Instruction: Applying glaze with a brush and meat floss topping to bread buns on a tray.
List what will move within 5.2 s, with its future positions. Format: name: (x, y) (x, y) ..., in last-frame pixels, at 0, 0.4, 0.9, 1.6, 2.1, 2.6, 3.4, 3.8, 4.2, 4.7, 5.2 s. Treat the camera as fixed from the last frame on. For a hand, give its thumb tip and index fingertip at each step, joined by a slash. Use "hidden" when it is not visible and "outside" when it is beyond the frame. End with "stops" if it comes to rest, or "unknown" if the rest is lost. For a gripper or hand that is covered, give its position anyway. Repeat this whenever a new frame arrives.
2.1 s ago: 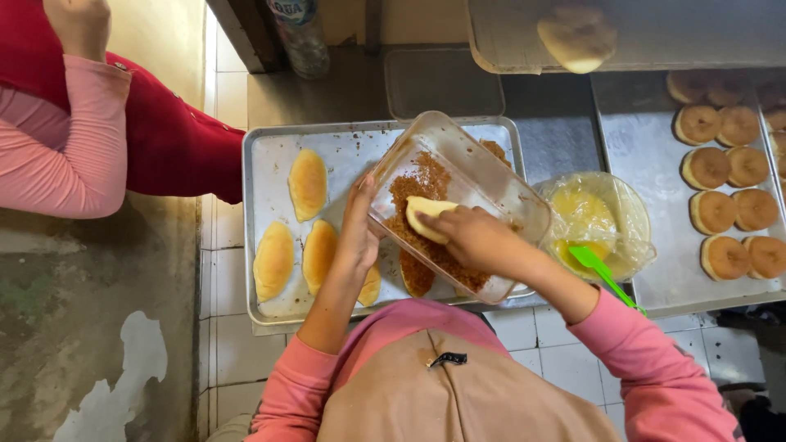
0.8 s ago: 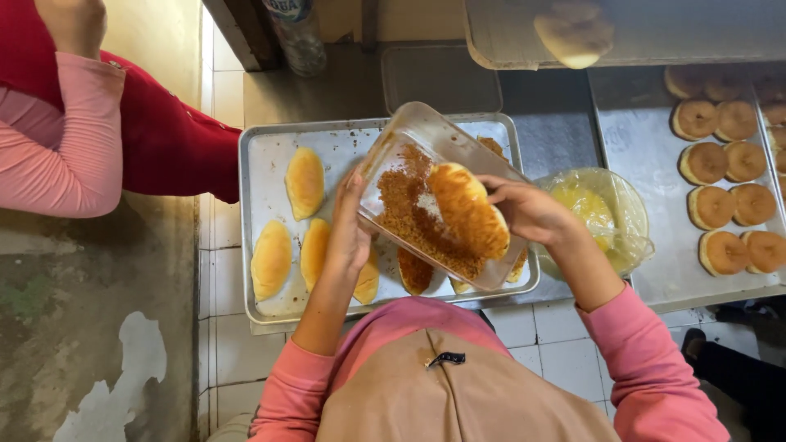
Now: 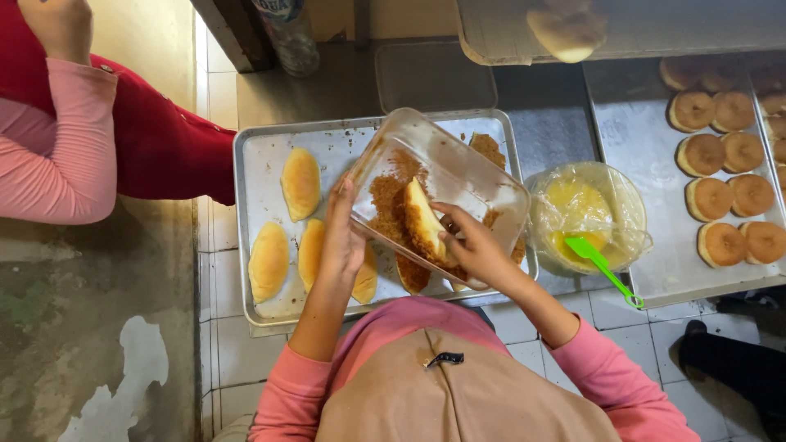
clear plastic tub of meat floss: (436, 196) (296, 197) (217, 220) (321, 116) (399, 63) (390, 73) stops
green silicone spatula brush: (598, 263) (598, 263) (598, 263) (598, 263) (598, 263) (587, 256) (600, 253) (593, 263) (603, 262) (676, 239) (659, 278)
oval bread bun: (427, 225) (477, 142) (351, 170) (358, 170) stops
oval bread bun: (364, 276) (364, 276) (364, 276) (364, 276) (364, 276) (364, 253) (399, 247) (507, 218) (610, 214) (680, 228) (677, 220)
left hand: (343, 180)/(347, 175) (190, 233)/(209, 204) (92, 275)/(127, 249) (239, 156)/(261, 152) (353, 80)/(334, 103) (360, 249)/(327, 235) (356, 247)/(336, 226) (400, 203)/(412, 191) (480, 200)/(490, 190) (552, 212)/(563, 201) (542, 203)/(557, 197)
right hand: (441, 234)/(433, 199) (498, 153)/(491, 121) (369, 169)/(364, 150) (427, 220)/(427, 201) (494, 234)/(490, 220) (579, 276)/(593, 257) (606, 271)/(594, 261) (599, 270)/(586, 264) (609, 266)/(593, 264) (660, 265)/(648, 249) (653, 291)/(638, 277)

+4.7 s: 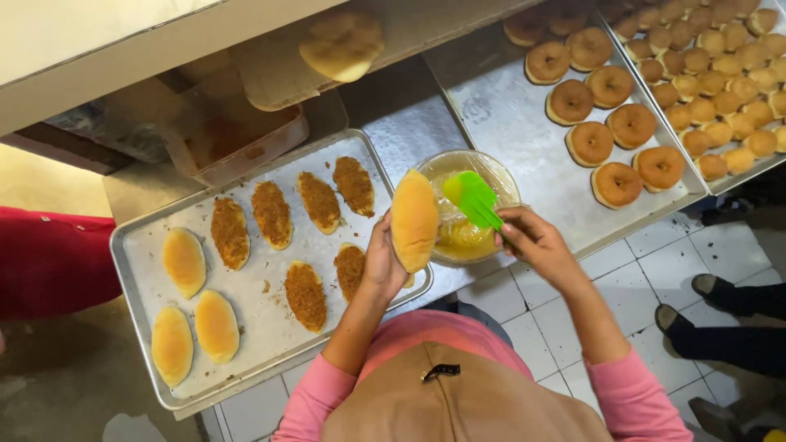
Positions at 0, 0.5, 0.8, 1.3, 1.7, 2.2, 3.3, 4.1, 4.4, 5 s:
green silicone spatula brush: (483, 209) (452, 261) (452, 224) (468, 210) (469, 261) (452, 278) (440, 274) (450, 266) (492, 228) (467, 240)
oval bread bun: (414, 221) (402, 217) (415, 223) (419, 221) (436, 235) (441, 244) (427, 253) (425, 255) (445, 221) (429, 215)
left hand: (388, 216)/(406, 197) (374, 211)/(397, 196) (387, 215)/(404, 194) (389, 214)/(412, 198) (401, 220)/(427, 215) (402, 223)/(434, 221) (406, 244)/(431, 233) (401, 241)/(424, 241) (415, 209)/(441, 203) (402, 209)/(429, 208)
right hand: (504, 229)/(493, 217) (487, 263)/(467, 256) (484, 239)/(466, 226) (485, 239)/(474, 222) (497, 296)/(487, 269) (480, 307)/(470, 286) (465, 301)/(457, 282) (470, 291)/(462, 272) (510, 266)/(505, 241) (508, 253)/(484, 243)

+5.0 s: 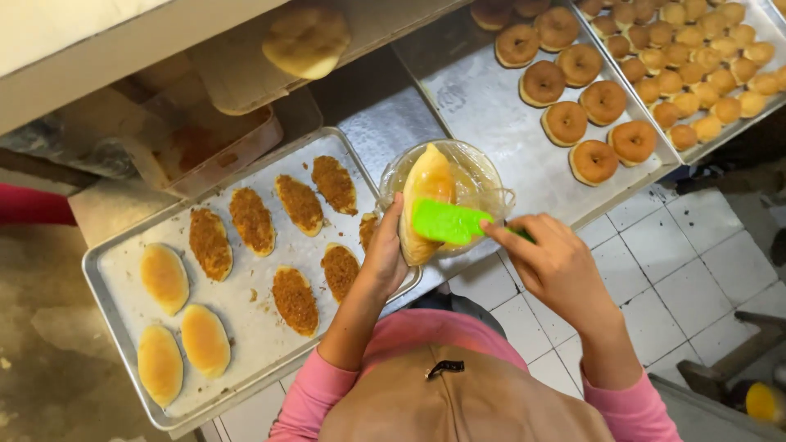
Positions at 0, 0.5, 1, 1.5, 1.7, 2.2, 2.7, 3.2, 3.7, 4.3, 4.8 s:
green silicone spatula brush: (467, 226) (454, 217) (447, 203) (439, 213) (432, 245) (434, 237) (442, 223) (456, 223) (468, 243) (427, 235) (422, 213)
oval bread bun: (426, 204) (417, 209) (405, 215) (410, 218) (401, 215) (397, 217) (386, 218) (325, 208) (347, 211) (383, 216) (392, 217)
left hand: (397, 201)/(424, 198) (392, 208)/(409, 197) (369, 207)/(409, 198) (372, 210)/(414, 202) (361, 206)/(402, 196) (361, 207)/(399, 197) (352, 208)/(384, 196) (286, 207)/(317, 190) (311, 205)/(341, 194) (350, 205)/(380, 195) (358, 205)/(390, 195)
right hand: (509, 236)/(484, 227) (493, 232)/(470, 223) (481, 224)/(462, 209) (477, 228)/(458, 215) (469, 253)/(448, 245) (470, 248)/(449, 240) (470, 239)/(455, 227) (479, 235)/(472, 232) (489, 236)/(478, 241) (459, 235)/(440, 229) (457, 220)/(439, 212)

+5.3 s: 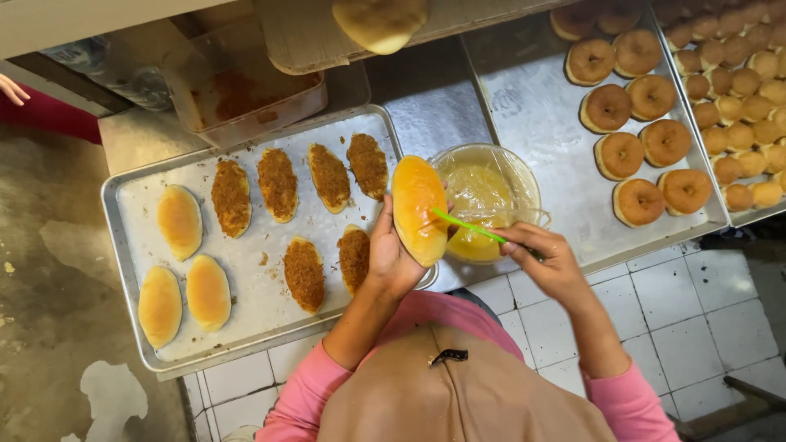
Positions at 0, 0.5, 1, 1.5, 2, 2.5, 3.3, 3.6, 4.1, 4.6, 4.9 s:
clear plastic tub of meat floss: (246, 86) (246, 86) (246, 86) (246, 86) (246, 86) (246, 86) (246, 86) (246, 86) (288, 84) (192, 153) (218, 171)
green silicone spatula brush: (476, 228) (462, 238) (463, 229) (472, 226) (451, 269) (437, 201) (471, 236) stops
oval bread bun: (419, 210) (404, 204) (400, 202) (403, 206) (402, 210) (401, 223) (348, 247) (347, 234) (395, 225) (407, 204) (428, 182)
left hand: (383, 192)/(420, 181) (369, 190)/(404, 173) (364, 191)/(397, 169) (367, 195)/(400, 174) (370, 201)/(400, 180) (370, 220)/(400, 204) (320, 239)/(340, 239) (298, 225)/(332, 212) (253, 130)/(260, 134) (157, 220)/(152, 198) (173, 240)/(166, 214)
right hand: (502, 251)/(487, 240) (479, 261)/(468, 244) (478, 255)/(469, 237) (486, 251)/(478, 235) (474, 278)/(465, 266) (454, 229)/(449, 208) (376, 254)/(368, 234) (380, 240)/(369, 230) (409, 241)/(398, 229) (426, 214)/(410, 204) (448, 200)/(432, 185)

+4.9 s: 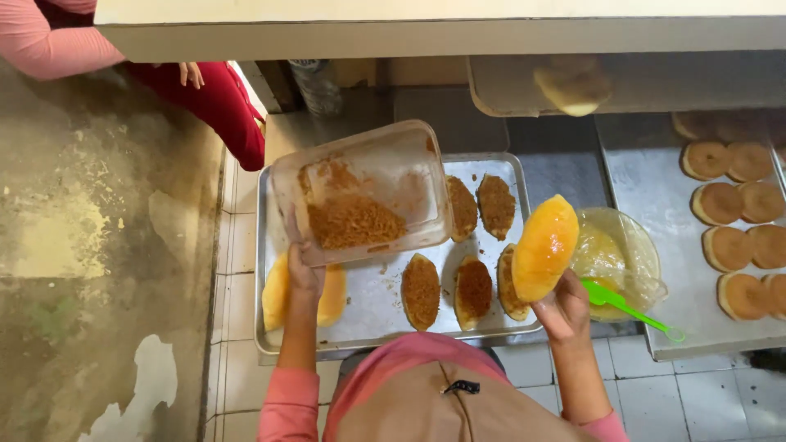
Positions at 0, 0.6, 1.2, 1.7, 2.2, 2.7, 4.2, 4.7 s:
clear plastic tub of meat floss: (360, 193) (420, 210) (459, 228) (451, 238) (462, 236) (457, 247) (456, 248) (438, 243)
oval bread bun: (545, 248) (503, 225) (422, 260) (468, 221) (427, 265) (473, 238) (431, 272) (474, 231)
left hand: (302, 245)/(299, 220) (345, 231)/(334, 216) (385, 249)/(374, 211) (383, 244)/(375, 212) (404, 240)/(395, 207) (391, 238)/(389, 213) (400, 239)/(394, 213) (374, 234)/(368, 214)
right hand: (564, 269)/(547, 252) (533, 242)/(525, 219) (437, 277)/(430, 264) (499, 227)/(497, 215) (439, 285)/(430, 270) (498, 229)/(493, 222) (449, 286)/(447, 283) (501, 223)/(501, 216)

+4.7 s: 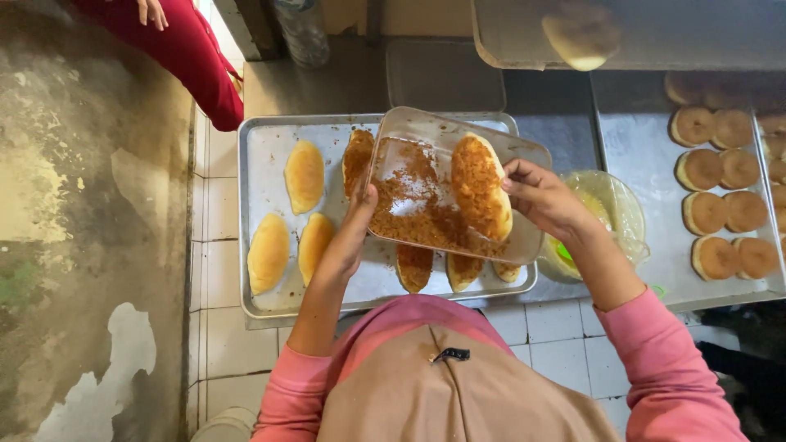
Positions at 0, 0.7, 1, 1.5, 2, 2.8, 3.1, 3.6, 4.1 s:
clear plastic tub of meat floss: (457, 187) (413, 180) (291, 171) (201, 158) (253, 134) (442, 56) (465, 45) stops
green silicone spatula brush: (570, 254) (570, 254) (570, 254) (570, 254) (570, 254) (570, 254) (627, 234) (621, 230) (670, 239)
oval bread bun: (480, 187) (450, 172) (461, 182) (358, 262) (348, 262) (362, 244) stops
oval bread bun: (305, 176) (305, 176) (305, 176) (305, 176) (305, 176) (305, 176) (329, 140) (306, 144) (341, 144)
left hand: (373, 183)/(364, 164) (328, 186)/(316, 174) (206, 201)/(206, 189) (139, 223)/(163, 199) (196, 197)/(204, 183) (380, 74)/(361, 82) (324, 123)/(298, 111) (305, 167)/(267, 137) (293, 144)/(295, 132)
right hand: (503, 184)/(503, 177) (476, 184)/(479, 179) (488, 196)/(476, 176) (375, 256)/(379, 251) (371, 258)/(369, 253) (554, 247)/(550, 238) (604, 270)/(622, 260) (593, 274)/(588, 256) (607, 263)/(596, 258)

